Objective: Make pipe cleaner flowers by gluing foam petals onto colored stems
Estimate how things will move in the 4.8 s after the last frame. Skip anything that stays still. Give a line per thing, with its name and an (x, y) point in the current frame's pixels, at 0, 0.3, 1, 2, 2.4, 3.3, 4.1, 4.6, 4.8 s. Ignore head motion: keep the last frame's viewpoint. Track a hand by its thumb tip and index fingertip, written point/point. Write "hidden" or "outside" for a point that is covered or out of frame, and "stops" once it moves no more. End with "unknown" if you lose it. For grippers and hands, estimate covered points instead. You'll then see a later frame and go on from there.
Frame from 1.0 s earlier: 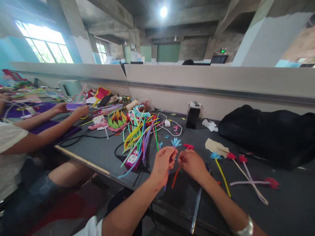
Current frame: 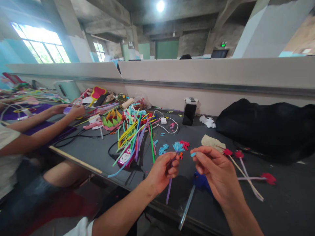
blue flower with purple pipe cleaner stem: (177, 153) (179, 155) (181, 156) (181, 157) (182, 156) (178, 152) (171, 150) (177, 154) (178, 154)
small blue foam petal: (193, 155) (184, 156) (183, 155) (183, 155) (182, 155) hidden hidden hidden hidden
left hand: (177, 154)/(179, 159) (178, 155)/(179, 161) (181, 157)/(181, 163) (182, 158)/(182, 164) (182, 158)/(182, 163) (178, 154)/(181, 160) (173, 153)/(176, 154) (178, 156)/(178, 156) (178, 156)/(178, 158)
right hand: (197, 154)/(196, 152) (188, 157)/(187, 155) (188, 156)/(186, 154) (188, 156)/(187, 154) (186, 157)/(184, 155) (193, 158)/(195, 148) (185, 163)/(181, 160) (186, 164)/(185, 160) (186, 163)/(185, 160)

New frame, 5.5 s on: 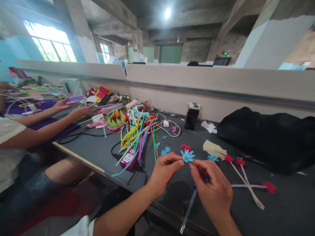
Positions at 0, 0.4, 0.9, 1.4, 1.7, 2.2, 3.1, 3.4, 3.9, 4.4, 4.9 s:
blue flower with purple pipe cleaner stem: (188, 159) (183, 155) (180, 155) (177, 161) (177, 161) (179, 161) (178, 161) (179, 164) (187, 189) outside outside
left hand: (186, 162)/(186, 162) (180, 158)/(180, 157) (179, 158)/(177, 158) (179, 156)/(180, 157) (179, 157)/(181, 157) (182, 159)/(183, 161) (181, 159)/(178, 163) (184, 162)/(178, 167) (200, 204)/(193, 201) outside outside
right hand: (194, 166)/(192, 165) (194, 165)/(194, 163) (175, 173)/(173, 169) (172, 170)/(172, 176) (174, 171)/(173, 175) (174, 175)/(173, 180) (169, 186)/(169, 190) (171, 185)/(170, 179) (200, 208)/(193, 200) outside outside

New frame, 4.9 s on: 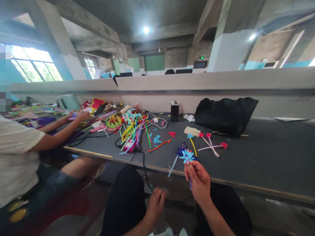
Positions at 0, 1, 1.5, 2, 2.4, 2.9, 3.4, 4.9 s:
blue flower with purple pipe cleaner stem: (188, 163) (189, 162) (190, 162) (191, 159) (189, 159) (189, 161) (187, 163) (180, 174)
left hand: (165, 193)/(165, 196) (166, 197)/(165, 203) (167, 195)/(164, 205) (167, 199)/(165, 203) (168, 197)/(166, 204) (170, 197)/(165, 207) (170, 204)/(167, 207) (180, 178)/(181, 177)
right hand: (189, 166)/(186, 165) (189, 168)/(185, 167) (190, 167)/(186, 167) (190, 165)/(187, 168) (191, 165)/(188, 168) (190, 168)/(187, 172) (187, 171)/(185, 175) (184, 174)/(179, 179)

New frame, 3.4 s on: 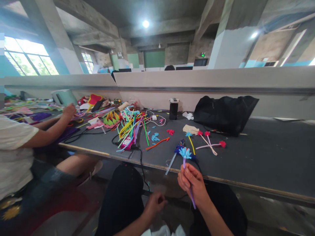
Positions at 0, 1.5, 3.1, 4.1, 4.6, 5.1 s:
blue flower with purple pipe cleaner stem: (185, 162) (178, 173) (166, 178) (164, 184) (168, 187) (168, 151)
left hand: (167, 202)/(164, 204) (177, 177)/(179, 176) (165, 181)/(168, 182) (161, 184)/(166, 179) (163, 181)/(169, 183) (164, 156)/(167, 157)
right hand: (185, 169)/(183, 174) (181, 173)/(176, 177) (156, 231)/(155, 220) (156, 228)/(156, 218) (156, 228)/(156, 223) unknown

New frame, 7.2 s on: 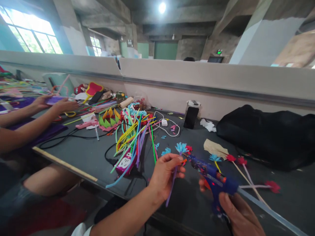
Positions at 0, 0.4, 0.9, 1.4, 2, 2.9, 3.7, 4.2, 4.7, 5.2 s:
blue flower with purple pipe cleaner stem: (178, 161) (180, 162) (181, 161) (181, 161) (181, 161) (182, 161) (182, 162) (181, 162) (170, 157) (164, 151)
blue hot glue gun: (216, 179) (215, 181) (215, 181) (215, 180) (215, 181) (216, 181) (216, 181) (215, 180) (208, 196) (212, 188)
left hand: (184, 158)/(180, 159) (186, 160)/(182, 161) (187, 160)/(183, 161) (187, 161)/(183, 162) (186, 159)/(183, 162) (186, 158)/(186, 162) (185, 157)/(188, 162) (185, 158)/(187, 162) (176, 150)/(175, 152) (166, 146)/(167, 148)
right hand: (218, 193)/(208, 192) (218, 196)/(207, 193) (217, 196)/(208, 193) (217, 197)/(209, 192) (217, 197)/(208, 191) (218, 197)/(213, 195) (219, 196)/(211, 191) (220, 194)/(210, 192) (213, 203)/(207, 189) (213, 188)/(209, 176)

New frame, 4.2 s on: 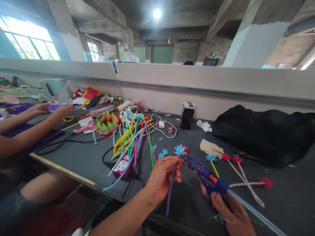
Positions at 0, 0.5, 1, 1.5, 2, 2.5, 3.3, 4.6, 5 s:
blue flower with purple pipe cleaner stem: (176, 163) (165, 158) (159, 153) (160, 151) (172, 148) (187, 142) (196, 146) (197, 147) (191, 144)
blue hot glue gun: (208, 179) (203, 195) (207, 187) stops
small blue foam petal: hidden hidden hidden hidden (186, 155) (207, 144) (200, 146) (199, 147) hidden
left hand: (179, 158)/(182, 163) (170, 152)/(170, 153) (160, 147)/(162, 150) (161, 148)/(163, 150) (177, 145)/(175, 146) (192, 142)/(188, 145) (199, 150)/(195, 154) (199, 152)/(198, 155) (193, 146)/(190, 150)
right hand: (213, 192)/(205, 191) (208, 202)/(203, 188) (208, 187)/(204, 176) (171, 162)/(169, 164) (190, 159)/(187, 156) (209, 144)/(205, 143) (204, 147)/(203, 146) (204, 148)/(204, 147) (212, 145)/(213, 140)

